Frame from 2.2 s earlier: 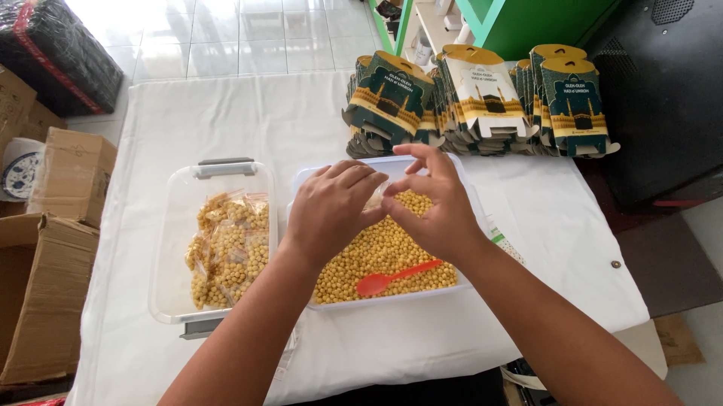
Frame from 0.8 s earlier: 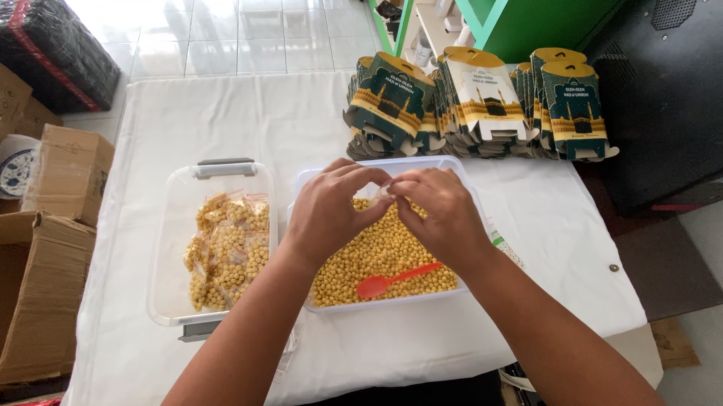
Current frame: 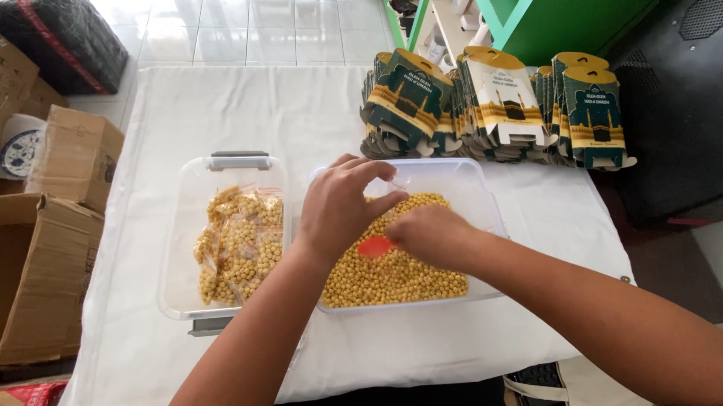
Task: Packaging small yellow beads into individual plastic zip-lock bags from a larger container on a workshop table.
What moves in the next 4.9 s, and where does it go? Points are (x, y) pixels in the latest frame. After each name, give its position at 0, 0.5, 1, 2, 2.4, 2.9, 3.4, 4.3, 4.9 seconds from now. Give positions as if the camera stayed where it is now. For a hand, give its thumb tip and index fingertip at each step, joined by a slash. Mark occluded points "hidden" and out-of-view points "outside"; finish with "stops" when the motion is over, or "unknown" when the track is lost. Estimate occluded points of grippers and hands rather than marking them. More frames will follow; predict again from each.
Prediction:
red plastic spoon: (386, 245) (399, 269) (463, 195) (417, 260) (422, 277) (448, 227) (436, 199) (407, 284) (407, 265)
small clear zip-lock bag: (389, 186) (388, 187) (388, 199) (385, 197) (386, 196) (389, 203) (394, 210) (386, 202) (386, 204)
left hand: (401, 195)/(393, 174) (402, 197)/(392, 177) (402, 210)/(396, 185) (404, 202)/(393, 180) (403, 204)/(392, 179) (400, 208)/(394, 188) (400, 222)/(395, 197) (399, 210)/(389, 188) (396, 210)/(389, 189)
right hand: (401, 246)/(402, 248) (413, 271)/(409, 270) (469, 193)/(462, 201) (439, 251)/(428, 254) (439, 268)/(428, 275) (468, 212)/(454, 222) (460, 188)/(456, 199) (430, 274)/(427, 284) (422, 261)/(422, 269)

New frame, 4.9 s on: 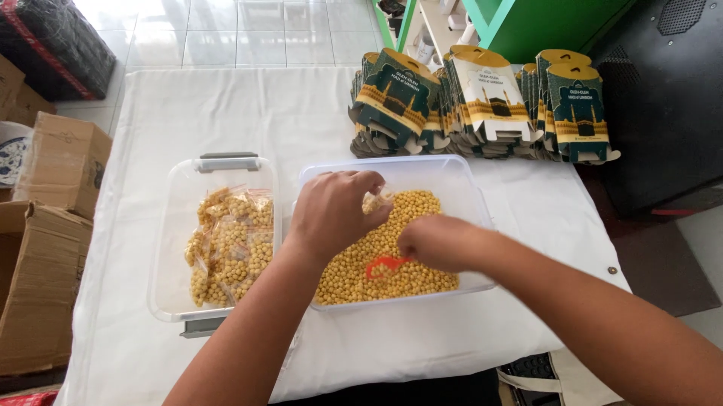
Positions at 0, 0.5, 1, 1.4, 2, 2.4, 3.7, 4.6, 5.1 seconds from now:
red plastic spoon: (398, 262) (411, 263) (428, 195) (432, 172) (392, 262) stops
small clear zip-lock bag: (375, 202) (376, 201) (378, 205) (377, 201) (387, 194) (393, 183) (394, 193) stops
left hand: (385, 207)/(377, 186) (387, 207)/(380, 187) (391, 215)/(383, 190) (388, 207)/(378, 185) (392, 188)/(367, 191) (383, 177)/(381, 175) stops
right hand: (412, 257)/(413, 265) (429, 255)/(420, 263) (439, 195)/(450, 208) (449, 170)/(456, 187) (378, 234)/(394, 202) (381, 202)/(392, 196) (403, 179)/(405, 182) (395, 181)/(400, 184) (404, 175)/(405, 180)

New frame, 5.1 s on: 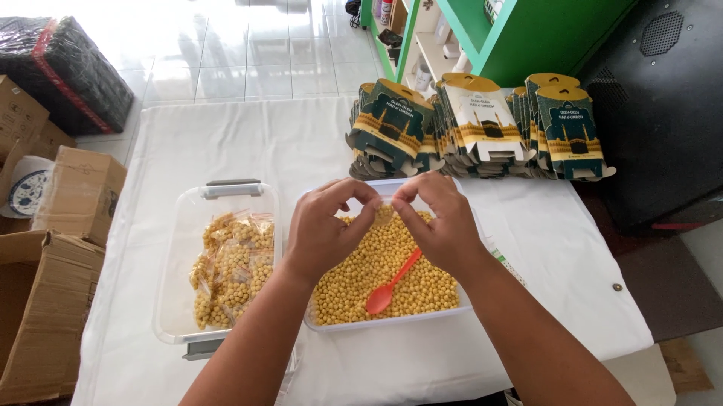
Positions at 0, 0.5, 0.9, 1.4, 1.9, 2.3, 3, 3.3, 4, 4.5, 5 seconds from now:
small clear zip-lock bag: (384, 213) (384, 210) (253, 200) hidden hidden hidden hidden hidden hidden hidden hidden
small clear zip-lock bag: hidden hidden hidden hidden (258, 365) (240, 384) hidden hidden (359, 230) (375, 226) (374, 221)
left hand: (378, 203)/(378, 204) (376, 197)/(370, 197) (244, 181)/(245, 168) (236, 273)/(224, 264) (250, 386)/(255, 381) (240, 378)/(237, 376) (359, 202)/(333, 169) (342, 200)/(337, 189) (362, 188)/(357, 183) (371, 220)/(370, 214) (373, 214)/(361, 211)
right hand: (395, 199)/(396, 204) (398, 198)/(398, 196) (375, 214)/(386, 208) (378, 223)/(384, 220) (382, 230)/(390, 228) (378, 229)/(388, 230) (389, 206)/(393, 209) (388, 215)/(392, 221) (359, 237)/(367, 231) (383, 214)/(383, 212) (381, 216)/(388, 219)

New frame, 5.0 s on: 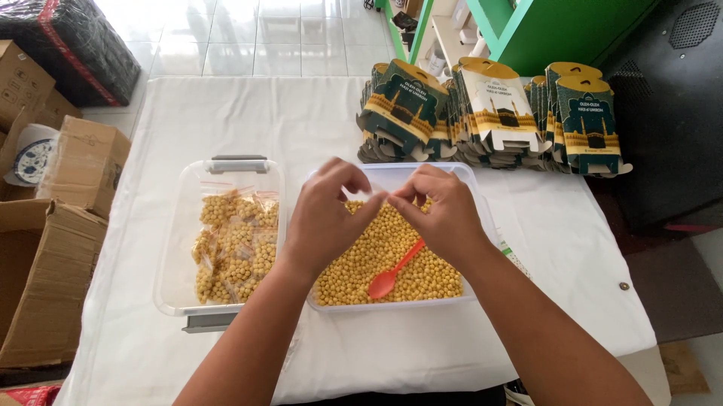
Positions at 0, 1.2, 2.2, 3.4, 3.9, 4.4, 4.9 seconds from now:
red plastic spoon: (394, 272) (394, 272) (394, 272) (394, 272) (394, 272) (392, 270) (362, 272)
small clear zip-lock bag: (382, 203) (389, 208) (387, 203) (393, 211) (388, 216) (374, 198) (367, 196)
left hand: (381, 196)/(369, 192) (389, 206)/(378, 219) (385, 209)/(375, 212) (389, 215)/(395, 195) (393, 216)/(395, 204) (381, 206)/(375, 188) (377, 202)/(374, 181)
right hand: (389, 198)/(395, 203) (388, 207)/(400, 221) (388, 197)/(391, 203) (387, 210)/(400, 216) (385, 208)/(390, 212) (411, 256)/(404, 259) (376, 278)/(371, 274)

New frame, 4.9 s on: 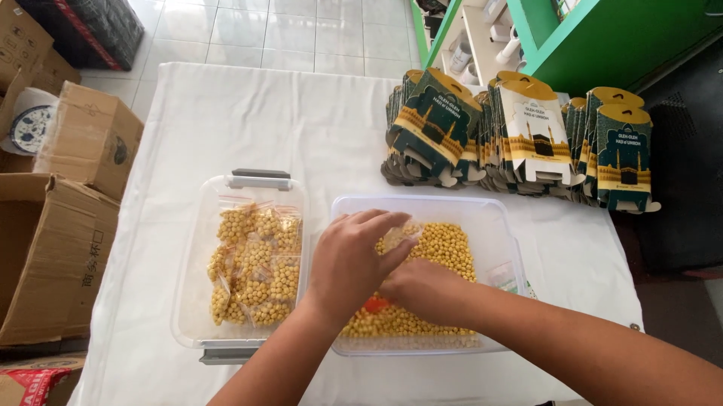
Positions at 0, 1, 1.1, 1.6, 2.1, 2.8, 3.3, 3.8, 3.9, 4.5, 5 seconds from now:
red plastic spoon: (380, 301) (459, 248) (449, 248) (468, 242) (409, 317) (462, 254) (454, 250) (441, 246) (438, 244) (416, 298) (417, 302)
small clear zip-lock bag: (399, 236) (403, 254) (409, 251) (400, 244) (401, 242) (404, 253) (408, 253) (405, 251) (403, 252) (397, 238) (419, 247)
left hand: (409, 244)/(407, 220) (412, 260)/(409, 237) (409, 260)/(407, 238) (414, 253)/(406, 229) (416, 253)/(408, 227) (405, 258)/(405, 238) (407, 261)/(404, 237) (406, 261)/(402, 239) (405, 262)/(402, 238) (419, 243)/(398, 235) (417, 242)/(411, 221)
right hand: (392, 306)/(388, 302) (475, 245)/(476, 261) (465, 248)/(469, 266) (492, 238)/(485, 250) (426, 309)/(423, 313) (479, 254)/(472, 264) (475, 250)/(472, 265) (456, 242)/(471, 263) (454, 246)/(471, 260) (414, 299)/(427, 273) (406, 262)/(408, 272)

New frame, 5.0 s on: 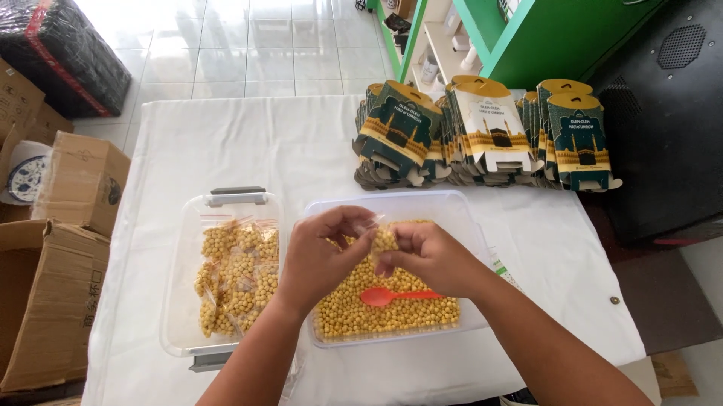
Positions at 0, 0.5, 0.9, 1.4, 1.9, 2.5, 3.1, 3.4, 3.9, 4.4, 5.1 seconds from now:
small clear zip-lock bag: (381, 239) (374, 232) (377, 235) (377, 242) (373, 237) (294, 247) hidden hidden hidden hidden hidden
small clear zip-lock bag: hidden hidden hidden hidden hidden hidden hidden hidden (260, 379) (215, 397) (385, 245)
left hand: (378, 235)/(372, 216) (369, 225)/(368, 204) (369, 221)/(369, 220) (373, 227)/(373, 230) (362, 226)/(364, 235) (277, 223)/(273, 211) (244, 331)/(235, 339) (261, 386)/(254, 366) (255, 386)/(252, 391) (214, 404)/(212, 404) (379, 242)/(374, 226)
right hand: (370, 254)/(375, 264) (382, 220)/(381, 219) (383, 223)/(385, 226) (378, 228)/(381, 231) (383, 226)/(384, 230) (376, 232)/(386, 218) (377, 249)/(380, 242) (379, 251)/(381, 243) (378, 252)/(379, 245) (378, 252)/(382, 251) (394, 255)/(394, 257)

